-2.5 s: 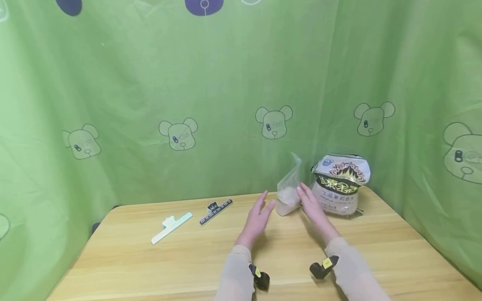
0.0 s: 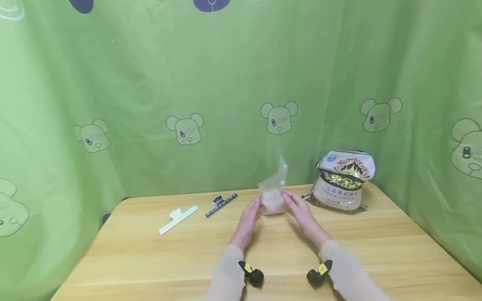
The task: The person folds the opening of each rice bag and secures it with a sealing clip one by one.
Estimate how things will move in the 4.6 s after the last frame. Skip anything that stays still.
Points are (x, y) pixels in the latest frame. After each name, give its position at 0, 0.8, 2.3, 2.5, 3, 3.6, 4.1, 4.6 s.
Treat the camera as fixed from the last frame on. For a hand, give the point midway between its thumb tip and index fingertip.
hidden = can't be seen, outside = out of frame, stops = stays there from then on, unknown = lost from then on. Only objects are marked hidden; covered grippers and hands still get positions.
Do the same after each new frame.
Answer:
small clear bag of rice: (272, 196) (255, 204) (230, 219) stops
left hand: (271, 195) (251, 203) (222, 216) (220, 218) (217, 219) (215, 209) (221, 197) (228, 200)
right hand: (295, 193) (276, 203) (254, 219) (252, 221) (252, 221) (257, 202) (255, 183) (245, 188)

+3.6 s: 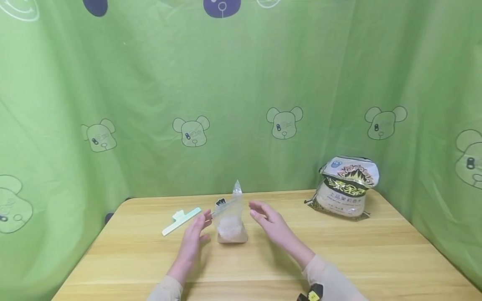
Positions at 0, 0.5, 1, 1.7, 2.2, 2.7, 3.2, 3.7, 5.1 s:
left hand: (219, 211) (225, 199) (232, 203) (232, 205) (233, 205) (232, 206) (234, 206) (241, 206) (244, 208)
right hand: (261, 205) (260, 187) (250, 192) (251, 195) (249, 200) (249, 204) stops

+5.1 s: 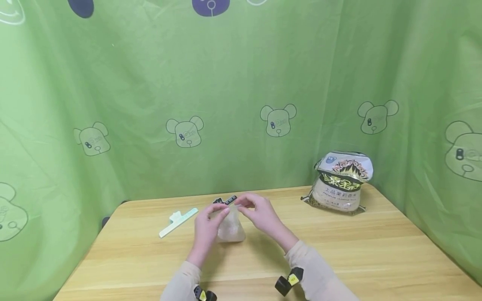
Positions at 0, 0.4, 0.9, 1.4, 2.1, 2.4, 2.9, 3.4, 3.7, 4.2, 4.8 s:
left hand: (240, 206) (235, 208) (229, 211) (229, 210) (239, 207) (242, 207) (241, 208) (239, 207) (236, 208) (233, 207) (231, 208)

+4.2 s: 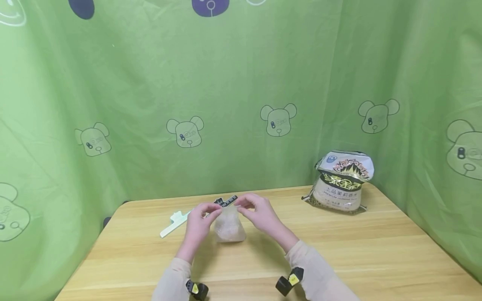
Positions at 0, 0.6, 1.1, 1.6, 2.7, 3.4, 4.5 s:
left hand: (234, 207) (231, 208) (229, 208) (220, 206) (189, 212) (191, 215) (190, 223)

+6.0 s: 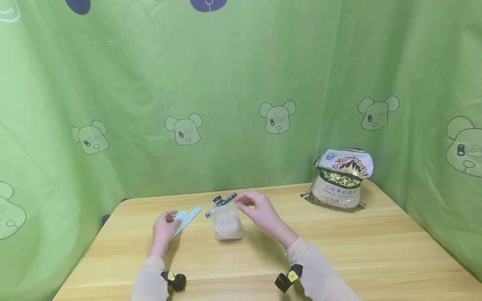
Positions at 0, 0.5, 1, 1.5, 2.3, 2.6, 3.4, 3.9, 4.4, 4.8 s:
mint green sealing clip: (184, 221) (185, 219) (183, 215) (187, 210) (193, 205) (195, 205) (197, 206) (201, 210) (204, 210) (208, 209)
left hand: (191, 214) (195, 214) (195, 212) (197, 206) (203, 198) (203, 198) (204, 201) (207, 205) (212, 205) (216, 205)

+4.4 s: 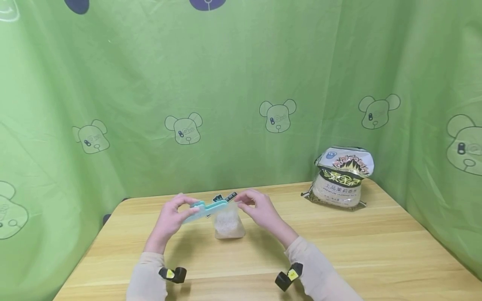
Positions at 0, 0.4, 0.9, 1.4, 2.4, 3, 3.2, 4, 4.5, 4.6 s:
mint green sealing clip: (204, 209) (208, 208) (212, 207) (213, 207) (217, 207) (217, 208) (217, 207) stops
left hand: (212, 205) (216, 204) (219, 204) (220, 204) (223, 206) (223, 206) (223, 206) (225, 206) stops

